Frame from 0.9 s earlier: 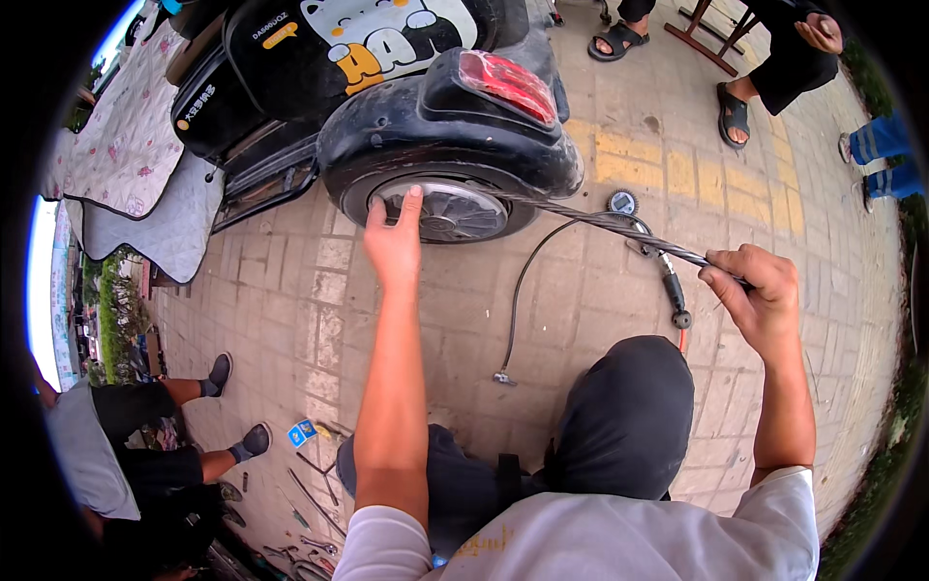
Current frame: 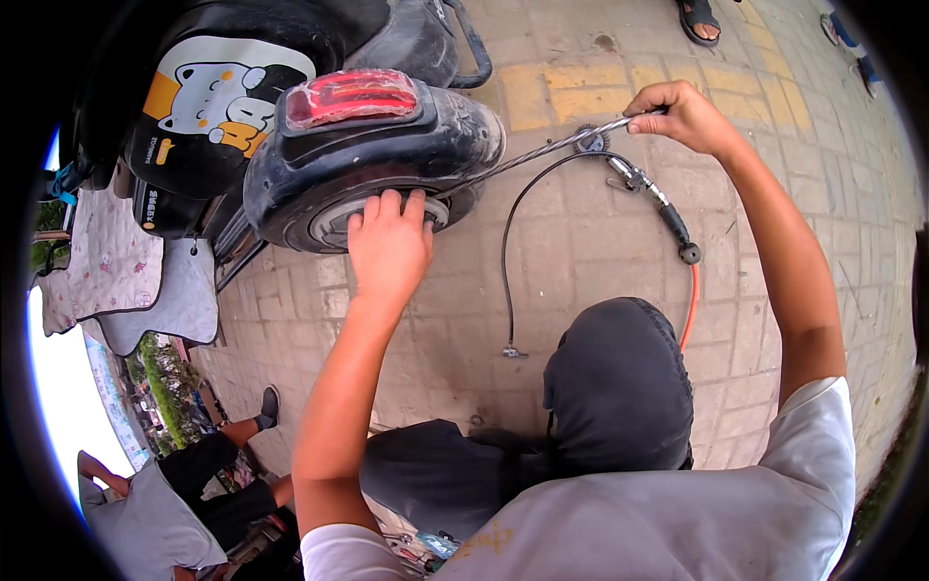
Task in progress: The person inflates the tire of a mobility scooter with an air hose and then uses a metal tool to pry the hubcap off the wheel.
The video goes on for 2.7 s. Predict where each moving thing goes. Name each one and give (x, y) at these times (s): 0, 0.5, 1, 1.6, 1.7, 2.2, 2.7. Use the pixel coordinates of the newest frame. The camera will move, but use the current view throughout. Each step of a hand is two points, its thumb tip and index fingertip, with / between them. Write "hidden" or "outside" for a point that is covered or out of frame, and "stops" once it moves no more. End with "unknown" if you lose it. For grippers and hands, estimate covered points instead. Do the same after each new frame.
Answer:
twisted metal pry bar: (552, 147) (562, 200) (534, 200) (517, 169) (511, 168) (495, 181) (502, 260)
gray plastic hubcap: (363, 218) (363, 218) (368, 224) (371, 225) (372, 226) (432, 275) (372, 408)
left hand: (426, 227)/(418, 192) (423, 231)/(421, 199) (413, 230)/(398, 210) (415, 234)/(402, 213) (403, 236)/(387, 213) (425, 292)/(408, 297) (359, 428)/(353, 435)
right hand: (631, 125)/(633, 118) (634, 213)/(640, 205) (598, 217)/(606, 207) (583, 170)/(589, 157) (585, 168)/(590, 154) (589, 162)/(598, 149) (574, 237)/(590, 232)

